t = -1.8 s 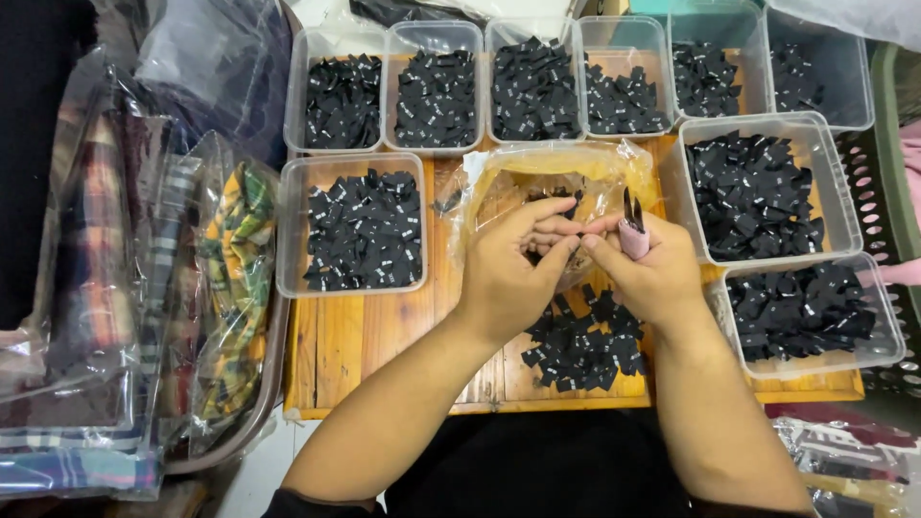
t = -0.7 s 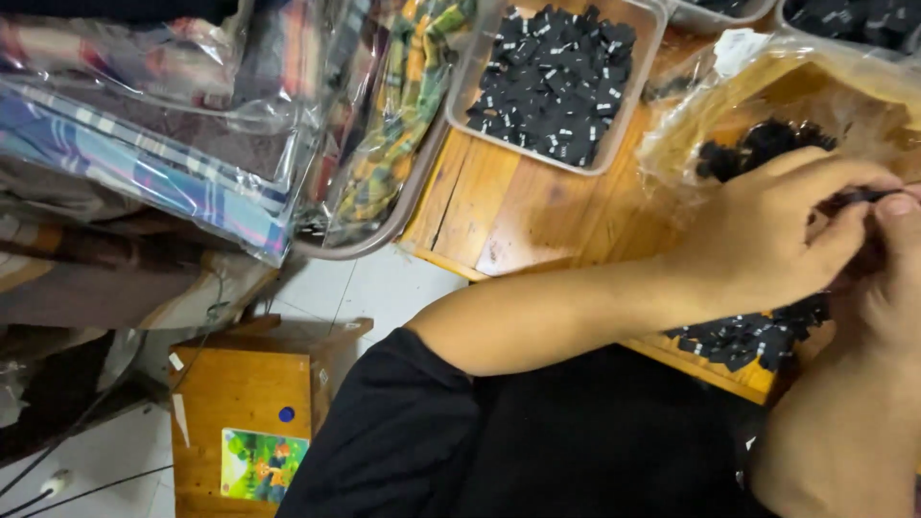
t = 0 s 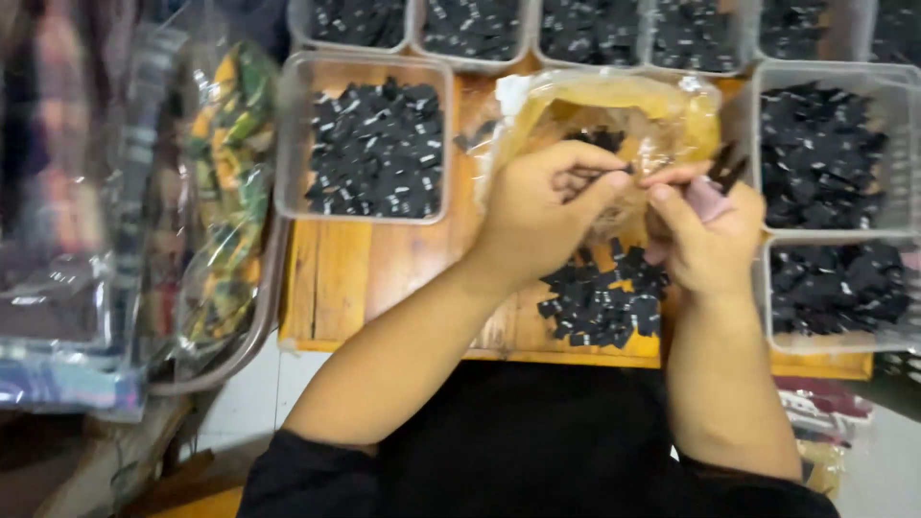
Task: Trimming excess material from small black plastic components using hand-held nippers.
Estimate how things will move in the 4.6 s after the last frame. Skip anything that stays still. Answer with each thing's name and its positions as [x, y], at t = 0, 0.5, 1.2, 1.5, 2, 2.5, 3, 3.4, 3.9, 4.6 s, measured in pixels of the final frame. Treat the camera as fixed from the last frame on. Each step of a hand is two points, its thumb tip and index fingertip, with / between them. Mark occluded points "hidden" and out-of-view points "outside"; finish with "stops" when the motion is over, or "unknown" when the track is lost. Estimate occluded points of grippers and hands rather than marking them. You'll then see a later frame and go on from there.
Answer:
pink-handled thread nippers: [712, 190] [660, 180] [641, 188] [635, 189] [630, 190] [627, 188] [625, 187] [626, 183] [669, 178] [681, 170]
small black size tag: [630, 170] [629, 150] [631, 158] [631, 161] [628, 162] [627, 163] [629, 165] [626, 165] [621, 158] [618, 155]
left hand: [623, 181]/[627, 170] [623, 146]/[632, 130] [618, 155]/[626, 153] [626, 159]/[633, 158] [630, 162]/[637, 161] [626, 165]/[636, 162] [629, 170]/[636, 167] [623, 168]/[633, 168] [607, 150]/[630, 144] [583, 165]/[628, 130]
right hand: [653, 183]/[650, 186] [679, 192]/[626, 197] [642, 191]/[615, 181] [645, 194]/[616, 201] [641, 199]/[616, 218] [639, 198]/[616, 221] [639, 198]/[616, 224] [638, 194]/[618, 223] [687, 179]/[642, 208] [685, 184]/[657, 163]

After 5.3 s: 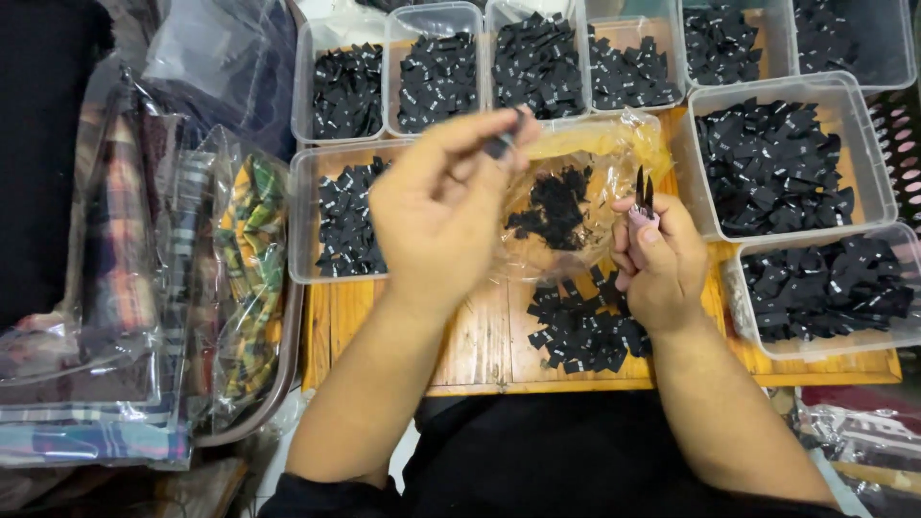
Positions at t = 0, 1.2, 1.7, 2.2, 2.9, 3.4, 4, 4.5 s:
pink-handled thread nippers: [643, 210] [645, 223] [651, 212] [638, 214] [596, 240] stops
small black size tag: hidden [591, 229] [600, 224] [584, 214] [555, 210] [556, 213] [559, 216] [567, 221]
left hand: [512, 148]/[514, 120] [583, 240]/[595, 204] [592, 226]/[599, 215] [575, 213]/[583, 208] [560, 213]/[566, 210] [561, 218]/[571, 216] [562, 221]/[571, 219] [568, 222]/[574, 218]
right hand: [646, 223]/[619, 208] [598, 230]/[601, 227] [610, 226]/[608, 227] [651, 214]/[608, 217] [591, 245]/[579, 245] [592, 247]/[578, 252] [600, 252]/[587, 265] [602, 252]/[590, 264]

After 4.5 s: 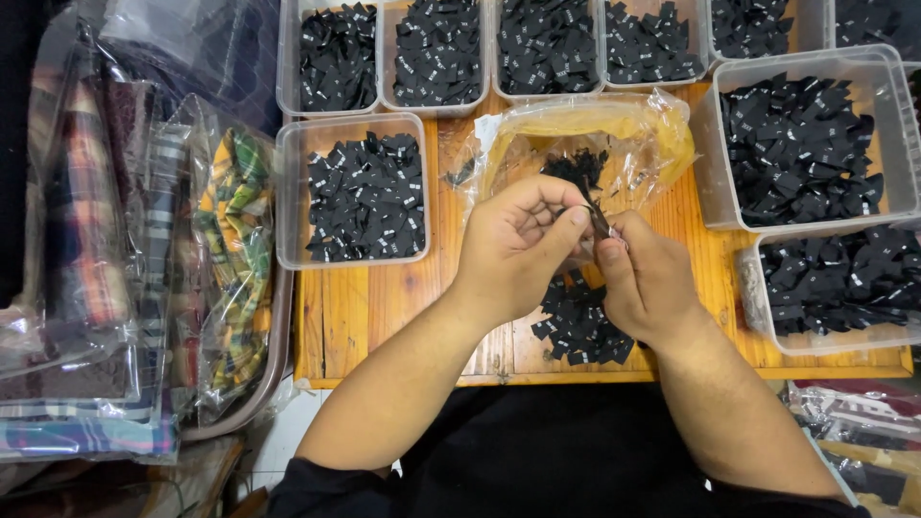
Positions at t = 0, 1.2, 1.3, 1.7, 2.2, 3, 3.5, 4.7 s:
pink-handled thread nippers: [607, 230] [588, 228] [584, 227] [596, 220] [605, 225] [600, 225] stops
left hand: [582, 210]/[589, 206] [565, 221]/[576, 223] [562, 216]/[573, 218] [566, 212]/[578, 211] [577, 207]/[588, 211] [578, 208]/[589, 208] [581, 212]/[592, 211] [581, 214]/[590, 215]
right hand: [614, 240]/[599, 253] [599, 232]/[592, 263] [593, 226]/[587, 269] [606, 216]/[603, 269] [606, 233]/[602, 245] [606, 238]/[597, 246] stops

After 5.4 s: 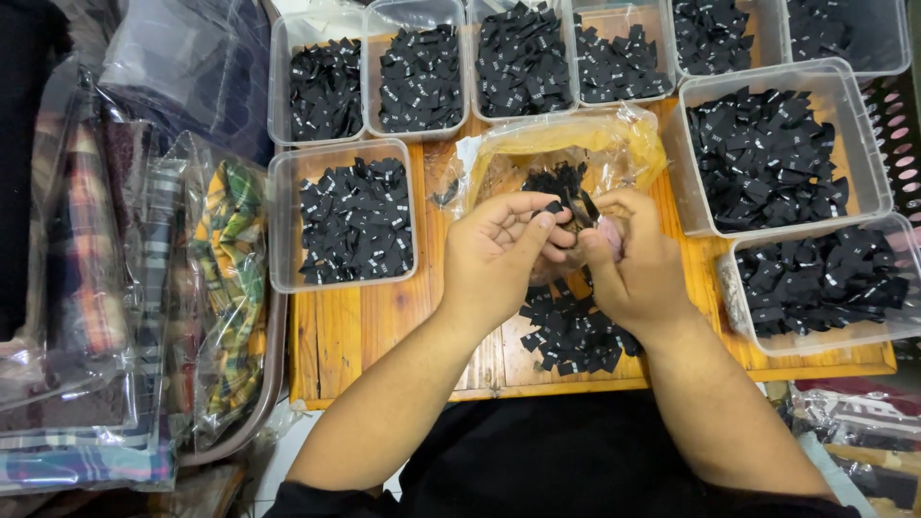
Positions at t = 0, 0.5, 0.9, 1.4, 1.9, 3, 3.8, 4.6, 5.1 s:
pink-handled thread nippers: [599, 224] [596, 230] [596, 235] [614, 239] [631, 237] [629, 235] [638, 226] [600, 227] [577, 239]
small black size tag: [557, 211] [538, 211] [537, 203] [543, 216] [546, 215] [576, 237] [582, 229] [541, 209] [527, 211]
left hand: [548, 209]/[556, 196] [529, 206]/[543, 196] [525, 204]/[538, 186] [533, 214]/[548, 195] [542, 225]/[541, 182] [568, 245]/[567, 196] [577, 233]/[581, 214] [537, 211]/[550, 215] [532, 208]/[546, 211]
right hand: [595, 232]/[601, 208] [584, 236]/[594, 208] [586, 239]/[585, 199] [583, 233]/[597, 243] [597, 232]/[588, 222] [583, 241]/[585, 229] [593, 229]/[592, 223] [596, 239]/[572, 233] [573, 246]/[570, 250]

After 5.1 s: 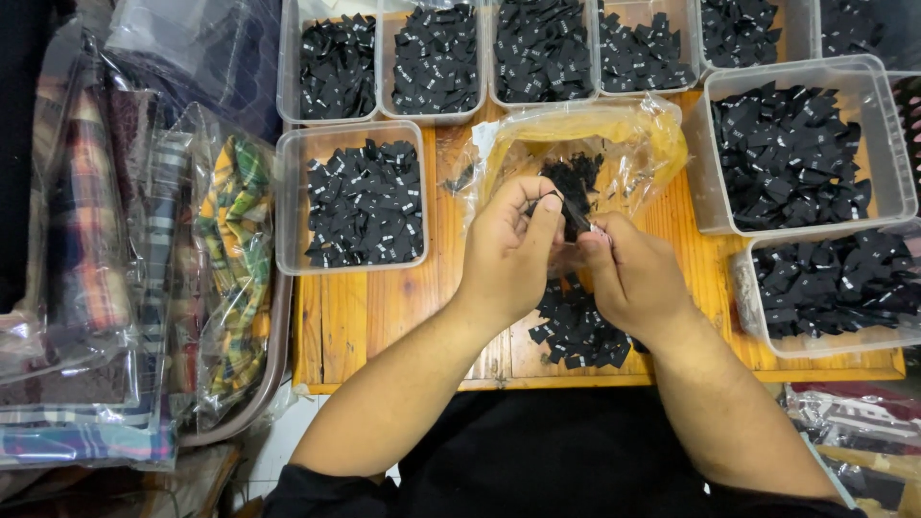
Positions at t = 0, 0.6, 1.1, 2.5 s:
pink-handled thread nippers: [591, 232] [593, 231] [593, 232] [649, 205]
left hand: [550, 197]/[564, 201] [551, 202]/[562, 202] [555, 203]/[564, 203] [536, 203]/[567, 181]
right hand: [588, 238]/[583, 242] [589, 237]/[584, 244] [593, 239]/[587, 248] [659, 210]/[616, 211]

